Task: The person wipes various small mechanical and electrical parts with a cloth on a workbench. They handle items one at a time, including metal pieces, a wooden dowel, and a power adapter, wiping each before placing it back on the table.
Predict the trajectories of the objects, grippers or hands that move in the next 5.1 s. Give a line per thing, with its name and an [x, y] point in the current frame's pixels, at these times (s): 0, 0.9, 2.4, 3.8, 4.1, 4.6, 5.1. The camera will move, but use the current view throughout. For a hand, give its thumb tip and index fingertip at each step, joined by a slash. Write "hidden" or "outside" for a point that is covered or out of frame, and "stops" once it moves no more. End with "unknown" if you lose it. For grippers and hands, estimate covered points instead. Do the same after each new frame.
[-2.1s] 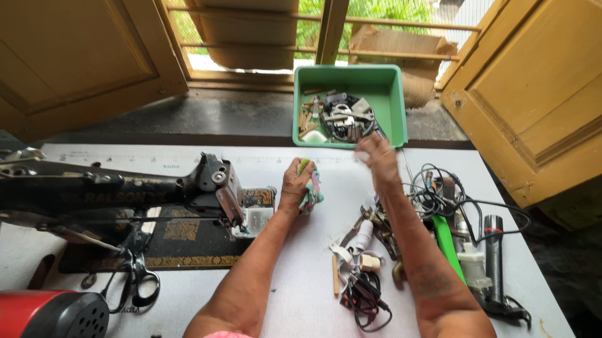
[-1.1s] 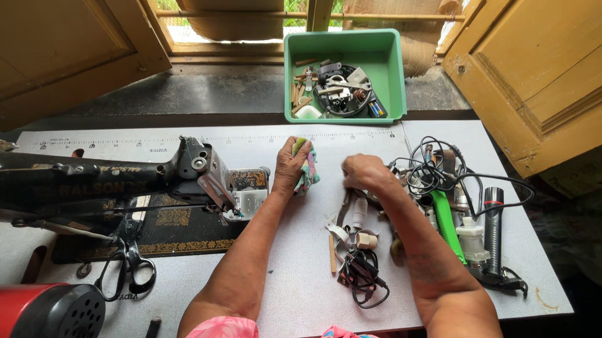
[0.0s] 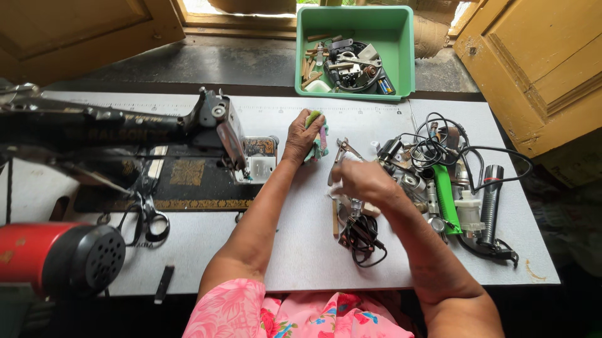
green and pink cloth: [318, 136] [315, 165] [310, 156] [321, 158] [342, 145] stops
small flat metal piece: hidden [326, 136] [324, 129] hidden [320, 147] stops
left hand: [322, 117]/[320, 122] [309, 142]/[315, 145] [295, 131]/[305, 134] [302, 133]/[308, 133] [303, 132]/[309, 133] [312, 139]/[319, 148] [302, 131]/[311, 135]
right hand: [336, 194]/[339, 184] [330, 150]/[328, 146] [328, 152]/[322, 153] [320, 172]/[329, 135] [339, 147]/[339, 135] [321, 167]/[316, 158] [338, 152]/[339, 147]

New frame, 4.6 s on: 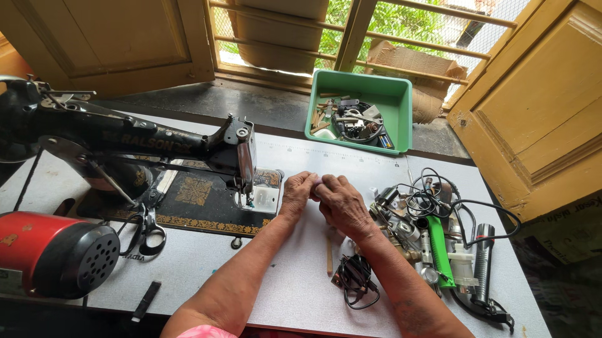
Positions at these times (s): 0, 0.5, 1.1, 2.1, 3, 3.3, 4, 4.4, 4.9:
green and pink cloth: [342, 182] [341, 183] [337, 183] [359, 183] [393, 177] [391, 178] [349, 186] stops
small metal presser foot: hidden hidden hidden [342, 217] [342, 217] [346, 217] [333, 189] [329, 184] [333, 181]
left hand: [315, 173]/[320, 183] [307, 164]/[315, 169] [325, 176]/[330, 176] [318, 181]/[322, 175] [338, 185]/[338, 182] [343, 218]/[351, 206] [330, 192]/[328, 191] [329, 185]/[328, 187] [331, 187]/[331, 188]
right hand: [321, 198]/[317, 189] [337, 187]/[339, 183] [334, 190]/[337, 176] [357, 180]/[361, 176] [404, 166]/[403, 158] [403, 168]/[400, 158] [340, 191]/[339, 175] [331, 190]/[338, 186] [340, 182]/[338, 177]

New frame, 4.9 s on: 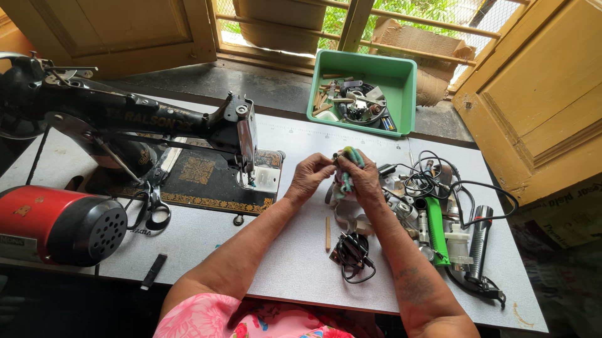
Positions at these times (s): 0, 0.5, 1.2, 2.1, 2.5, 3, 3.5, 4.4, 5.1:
green and pink cloth: [348, 165] [347, 164] [339, 167] [352, 165] [330, 170] [331, 171] [346, 166] [346, 187] [373, 169]
small metal presser foot: [335, 161] [332, 160] [331, 159] [326, 161] [326, 160] [315, 156] [332, 167] [329, 163] hidden
left hand: [333, 165]/[332, 167] [332, 166]/[334, 158] [329, 163]/[329, 159] [329, 166]/[329, 157] [322, 161]/[327, 155] [325, 164]/[323, 149] [327, 165]/[333, 159] [323, 159]/[327, 155] [334, 170]/[336, 165]
right hand: [342, 160]/[340, 155] [336, 158]/[346, 159] [338, 165]/[341, 161] [349, 159]/[351, 155] [333, 173]/[333, 164] [328, 175]/[328, 161] [338, 161]/[344, 158] [334, 171]/[336, 172] [362, 145]/[364, 147]

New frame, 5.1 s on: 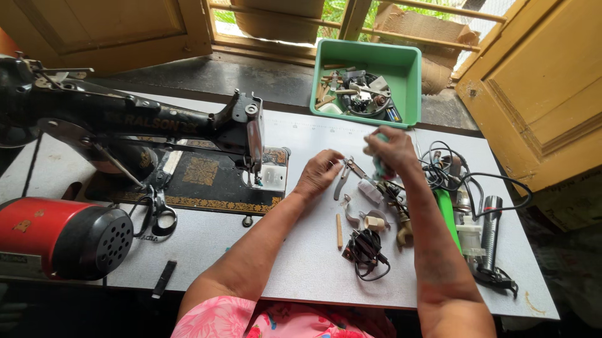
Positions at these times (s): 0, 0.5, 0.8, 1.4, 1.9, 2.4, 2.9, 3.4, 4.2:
green and pink cloth: [381, 161] [378, 180] [367, 181] [383, 169] [363, 155] [325, 149] [350, 165] stops
curved metal bracket: [352, 218] [352, 218] [352, 218] [358, 208] [345, 161] [319, 153] [337, 155] [323, 149] [334, 153]
left hand: [340, 164]/[342, 158] [339, 170]/[344, 164] [343, 171]/[346, 168] [352, 212]/[355, 204] [338, 162]/[340, 157] [318, 153]/[321, 143] [327, 167]/[334, 149] [329, 161]/[330, 145] [332, 156]/[331, 152]
right hand: [369, 137]/[370, 139] [367, 174]/[370, 169] [361, 191]/[367, 179] [366, 164]/[379, 164] [353, 141]/[360, 140] [326, 166]/[323, 161] [347, 149]/[346, 147] [325, 164]/[323, 155] [339, 159]/[342, 157]

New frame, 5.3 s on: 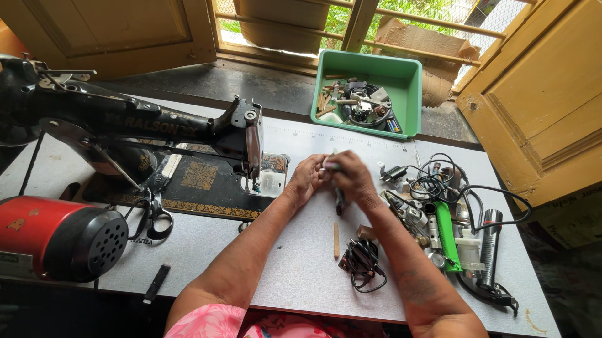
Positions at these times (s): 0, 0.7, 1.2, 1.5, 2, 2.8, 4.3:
green and pink cloth: [334, 169] [327, 164] [350, 170] [350, 165] [376, 165] [400, 163] [345, 161]
metal nipper pliers: [339, 201] [339, 201] [339, 201] [339, 201] [339, 201] [351, 174] [335, 179]
curved metal bracket: [327, 163] [321, 175] [319, 152] hidden hidden hidden hidden
left hand: [319, 158]/[328, 157] [319, 162]/[326, 159] [326, 156]/[325, 154] [341, 147]/[336, 148] [364, 146]/[362, 139] [330, 176]/[330, 175] [326, 211]/[314, 155]
right hand: [329, 172]/[327, 165] [323, 178]/[322, 168] [350, 173]/[351, 168] [350, 167]/[353, 164] [375, 151]/[371, 146] [405, 142]/[402, 141] [346, 173]/[339, 152]

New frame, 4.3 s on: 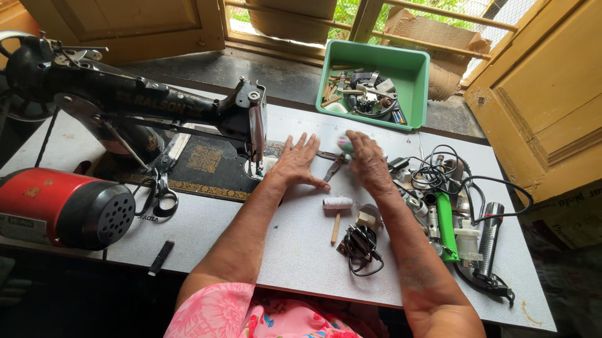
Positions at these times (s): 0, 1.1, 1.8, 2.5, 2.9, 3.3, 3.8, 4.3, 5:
green and pink cloth: [346, 146] [337, 154] [361, 152] [344, 141] [353, 162] [315, 160] [351, 153] [354, 148] [365, 138]
metal nipper pliers: [336, 161] [333, 166] [328, 148] [333, 144] [325, 140] [328, 135] [322, 136] [330, 121] [344, 118]
left hand: [326, 194]/[316, 140] [331, 179]/[328, 145] [327, 157]/[324, 155] [323, 144]/[329, 145] [315, 139]/[320, 137] [315, 133]/[317, 135] [310, 135]/[310, 131] [316, 127]/[316, 118] [332, 118]/[334, 118]
right hand: [347, 158]/[341, 136] [346, 171]/[332, 155] [363, 162]/[358, 148] [347, 154]/[342, 131] [357, 178]/[350, 161] [324, 180]/[313, 163] [352, 159]/[351, 149] [355, 161]/[358, 146] [362, 141]/[368, 128]

